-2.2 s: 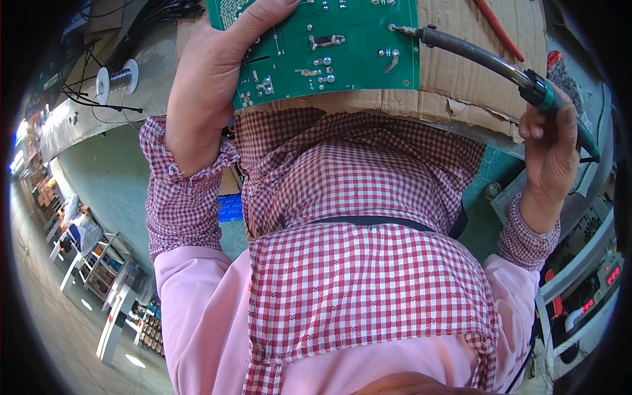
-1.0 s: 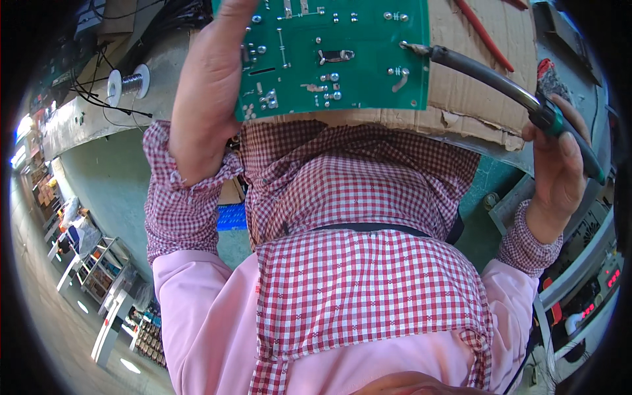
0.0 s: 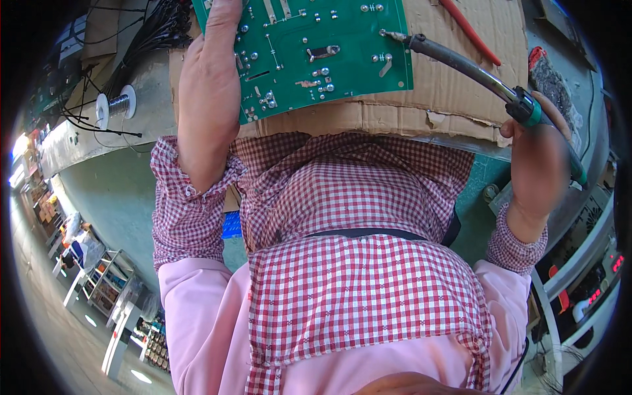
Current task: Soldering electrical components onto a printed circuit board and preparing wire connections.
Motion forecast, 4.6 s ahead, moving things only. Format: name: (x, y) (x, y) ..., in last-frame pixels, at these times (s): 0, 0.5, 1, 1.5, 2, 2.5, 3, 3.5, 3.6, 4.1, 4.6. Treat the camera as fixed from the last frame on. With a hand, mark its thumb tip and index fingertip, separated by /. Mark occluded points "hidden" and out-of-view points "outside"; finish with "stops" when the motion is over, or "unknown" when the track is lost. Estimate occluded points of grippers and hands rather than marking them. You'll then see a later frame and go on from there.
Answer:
green circuit board with large capacitors: (308, 35) (302, 34) (310, 35) (308, 48) (308, 51) (306, 49) (305, 41) (309, 41) (308, 39) stops
soldering iron with black and green handle: (506, 93) (554, 132) (515, 124) (510, 129) (509, 134) (509, 129) (499, 137) (463, 141) (460, 144) (450, 144) (446, 143)
left hand: outside/(283, 2) (178, 1)/(213, 0) (223, 13)/(251, 19) (225, 17)/(260, 18) (209, 34)/(241, 30) (213, 37)/(241, 31) (204, 31)/(237, 29) (218, 3)/(254, 13) outside/(258, 13) outside/(267, 14) outside/(273, 13)
right hand: (553, 138)/(535, 92) (586, 196)/(573, 130) (551, 183)/(544, 128) (543, 194)/(538, 132) (539, 196)/(540, 137) (543, 194)/(539, 137) (526, 201)/(530, 139) (472, 199)/(493, 158) (466, 201)/(489, 166) (446, 191)/(463, 181) (444, 191)/(459, 183)

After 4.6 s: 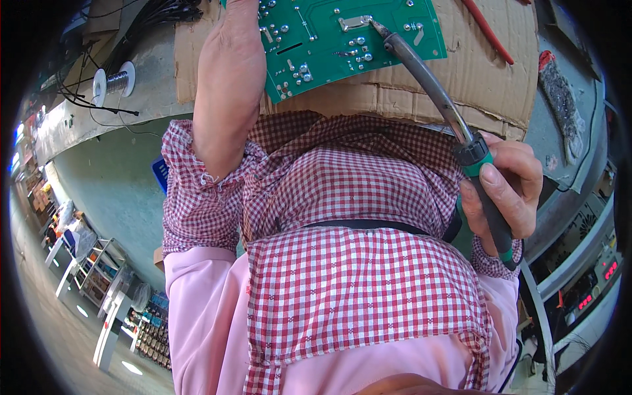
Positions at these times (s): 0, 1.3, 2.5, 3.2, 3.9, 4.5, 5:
green circuit board with large capacitors: (331, 14) (338, 15) (352, 18) (353, 22) (353, 16) (356, 28) (375, 25)
soldering iron with black and green handle: (462, 131) (484, 139) (504, 142) (508, 143) (524, 143) (512, 140) (530, 153)
right hand: (457, 180)/(477, 171) (487, 201)/(517, 164) (524, 204)/(536, 154) (531, 209)/(542, 155) (565, 210)/(553, 144) (553, 201)/(539, 140) (543, 229)/(570, 170)

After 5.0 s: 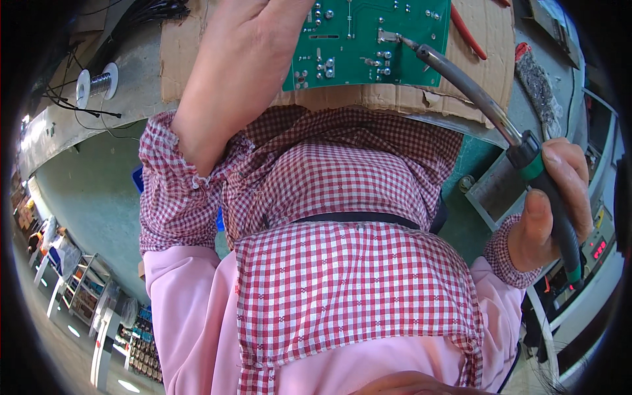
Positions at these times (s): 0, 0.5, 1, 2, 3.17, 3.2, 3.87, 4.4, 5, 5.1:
green circuit board with large capacitors: (365, 22) (358, 12) (342, 26) (327, 35) (150, 76) (133, 98) (123, 162) (141, 139) (166, 23) (190, 8)
soldering iron with black and green handle: (512, 135) (599, 168) (556, 138) (564, 131) (550, 124) (551, 125) (547, 129) (547, 123) (572, 95) (574, 83)
left hand: outside outside outside outside (204, 85)/outside (189, 102)/outside (163, 129)/(272, 15) (143, 145)/(241, 38) (169, 63)/(266, 10) (178, 60)/(269, 10)

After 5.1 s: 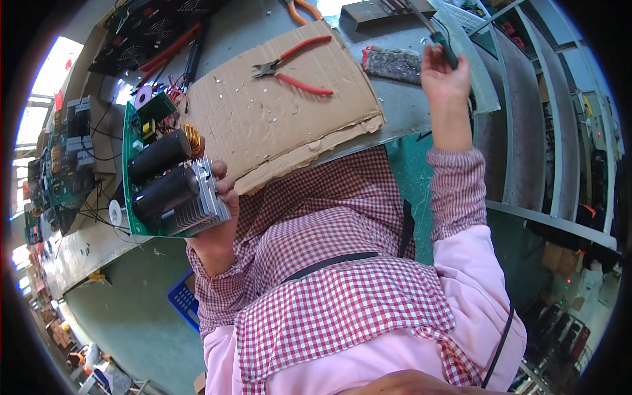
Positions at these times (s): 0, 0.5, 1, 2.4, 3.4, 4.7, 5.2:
green circuit board with large capacitors: (168, 168) (167, 173) (174, 210) (168, 267) (158, 274) (182, 227) (217, 168)
soldering iron with black and green handle: (433, 32) (417, 23) (392, 18) stops
left hand: (172, 191)/(198, 158) (170, 193)/(197, 163) (175, 200)/(184, 166) (132, 255)/(132, 197) (146, 275)/(117, 237) (169, 231)/(169, 206) (185, 195)/(199, 175)
right hand: (461, 56)/(442, 49) (434, 37)/(418, 30) (211, 192)/(221, 117) (239, 245)/(212, 206) (250, 205)/(217, 196) (329, 95)/(313, 87) (451, 19)/(445, 18)

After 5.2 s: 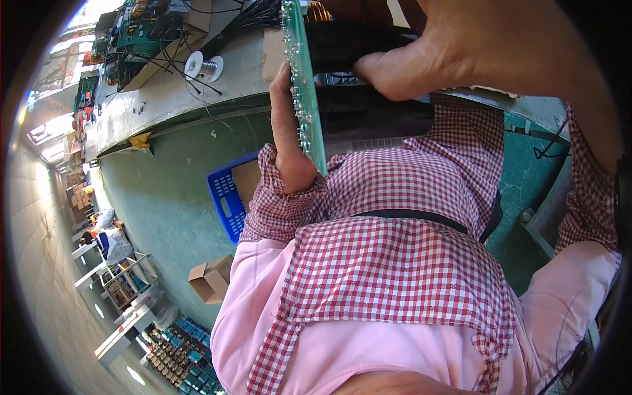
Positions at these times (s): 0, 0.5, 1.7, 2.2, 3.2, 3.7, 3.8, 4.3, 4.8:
green circuit board with large capacitors: (331, 69) (292, 100) (279, 59) (333, 30) (355, 36) stops
pair of thin black wires: hidden hidden hidden hidden (199, 30) outside hidden (552, 29) (489, 90)
left hand: (282, 85)/(306, 69) (272, 126)/(304, 103) (255, 80)/(271, 45) (319, 11)/(317, 17) (205, 30)/(202, 19) (225, 26)/(212, 15) (213, 30)/(202, 16) (370, 100)/(391, 118) (365, 75)/(441, 121)

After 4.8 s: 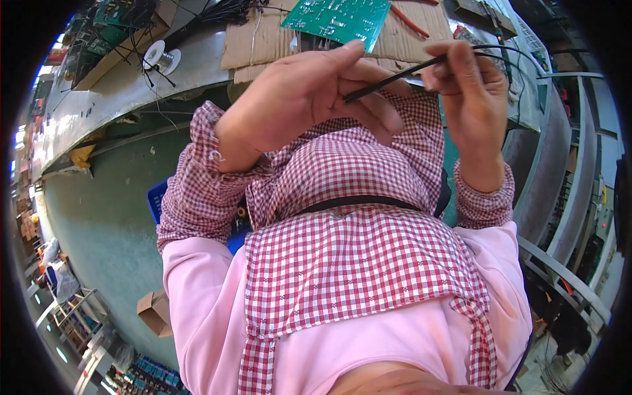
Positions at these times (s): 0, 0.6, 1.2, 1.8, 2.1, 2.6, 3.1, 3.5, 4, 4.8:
pair of thin black wires: (449, 56) (451, 76) (448, 176) (526, 135) (505, 129) (493, 132) (498, 129) (489, 152) (478, 155) (465, 160)
left hand: (347, 38)/(407, 85) (377, 92)/(384, 112) (371, 192)/(363, 185) (314, 110)/(314, 131) (403, 119)/(406, 91) (421, 121)/(424, 98) (392, 111)/(420, 108) (414, 147)/(418, 129) (407, 145)/(411, 128) (392, 143)/(392, 124)
right hand: (457, 51)/(433, 47) (487, 75)/(451, 70) (444, 200)/(451, 175) (541, 133)/(511, 138) (513, 129)/(487, 126) (501, 139)/(481, 142) (503, 120)/(478, 157) (479, 188)/(467, 146) (454, 163)/(458, 153) (428, 157)/(434, 152)

